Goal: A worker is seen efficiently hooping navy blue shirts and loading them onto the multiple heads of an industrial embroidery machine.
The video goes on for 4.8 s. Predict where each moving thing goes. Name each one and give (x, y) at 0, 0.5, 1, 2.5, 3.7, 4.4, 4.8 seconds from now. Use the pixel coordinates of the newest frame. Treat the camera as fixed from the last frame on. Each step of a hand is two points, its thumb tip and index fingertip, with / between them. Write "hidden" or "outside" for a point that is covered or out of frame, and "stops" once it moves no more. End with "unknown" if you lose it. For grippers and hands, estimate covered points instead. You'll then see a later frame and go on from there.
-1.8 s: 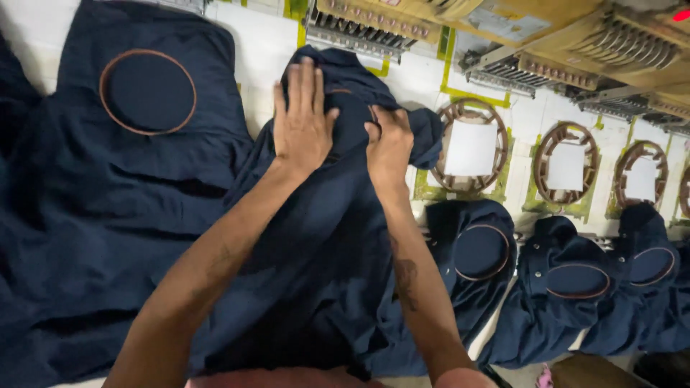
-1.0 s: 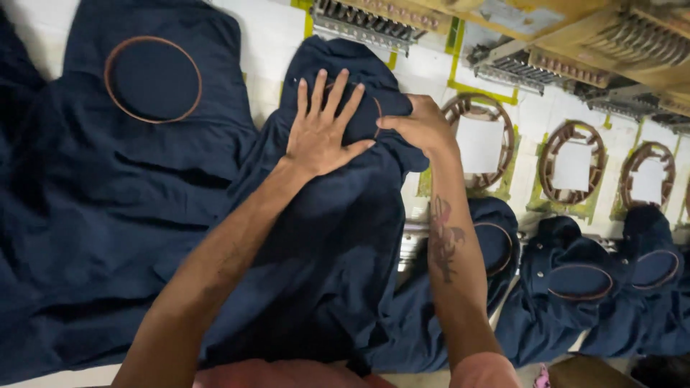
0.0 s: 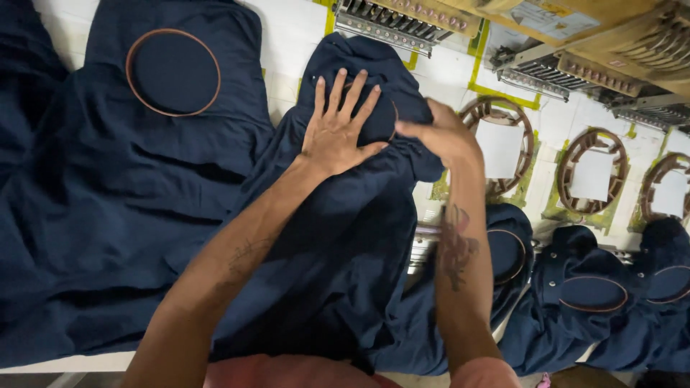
left hand: (386, 144)/(378, 85) (383, 146)/(377, 86) (367, 154)/(371, 84) (373, 193)/(374, 165) (382, 99)/(365, 38) (390, 220)/(397, 209) (376, 160)/(351, 102)
right hand: (391, 122)/(399, 102) (394, 131)/(403, 118) (394, 128)/(394, 110) (403, 69)/(399, 73) (408, 61)/(406, 64) (404, 92)/(410, 73) (415, 122)/(444, 100)

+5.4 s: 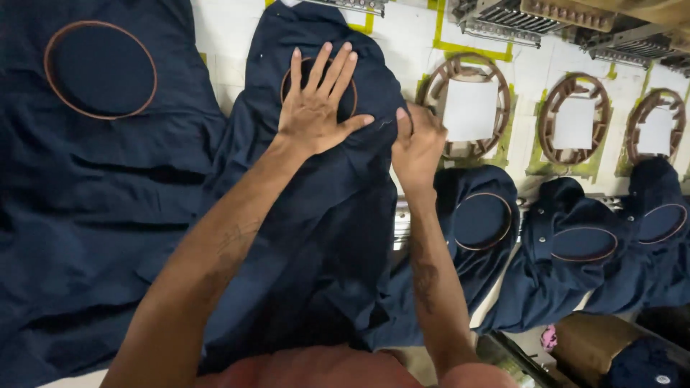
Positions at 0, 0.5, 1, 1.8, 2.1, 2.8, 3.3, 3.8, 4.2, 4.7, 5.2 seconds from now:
left hand: (374, 118)/(354, 53) (361, 102)/(359, 56) (359, 100)/(351, 52) (356, 100)/(345, 50) (357, 102)/(352, 52) (364, 106)/(354, 53) (359, 103)/(355, 55) (328, 148)/(294, 98) (328, 91)/(316, 39) (330, 75)/(313, 19) (321, 156)/(257, 73)
right hand: (402, 111)/(401, 108) (382, 103)/(398, 99) (365, 82)/(368, 80) (356, 66)/(367, 57) (363, 57)/(385, 51) (376, 192)/(381, 176) (342, 137)/(355, 103) (353, 87)/(376, 54) (350, 58)/(366, 32) (354, 51)/(370, 19) (329, 118)/(368, 61)

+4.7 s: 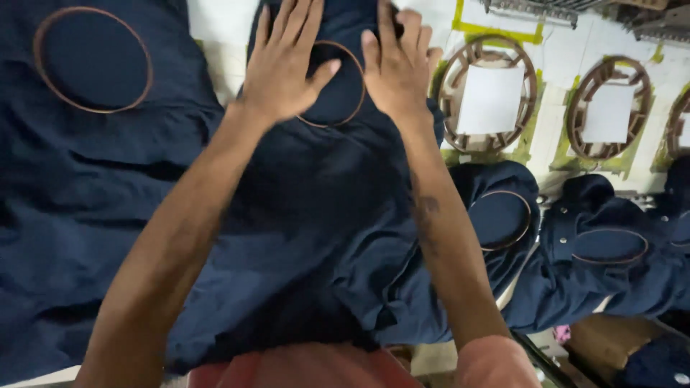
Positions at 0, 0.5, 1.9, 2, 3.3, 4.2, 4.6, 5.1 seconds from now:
navy shirt with embroidery hoop: (318, 175) (313, 182) (318, 185) (315, 187) (317, 188) (312, 186) (307, 189) (306, 192)
left hand: (338, 64)/(319, 1) (328, 151)/(260, 63) (378, 112)/(382, 60) (380, 116)/(381, 60) (330, 57)/outside (304, 91)/(266, 25) (320, 175)/(267, 112) (368, 112)/(373, 73)
right hand: (365, 36)/(383, 0) (337, 111)/(380, 47) (411, 138)/(426, 108) (395, 127)/(413, 91) (348, 44)/(366, 8) (357, 70)/(380, 24) (359, 125)/(397, 81) (367, 149)/(385, 109)

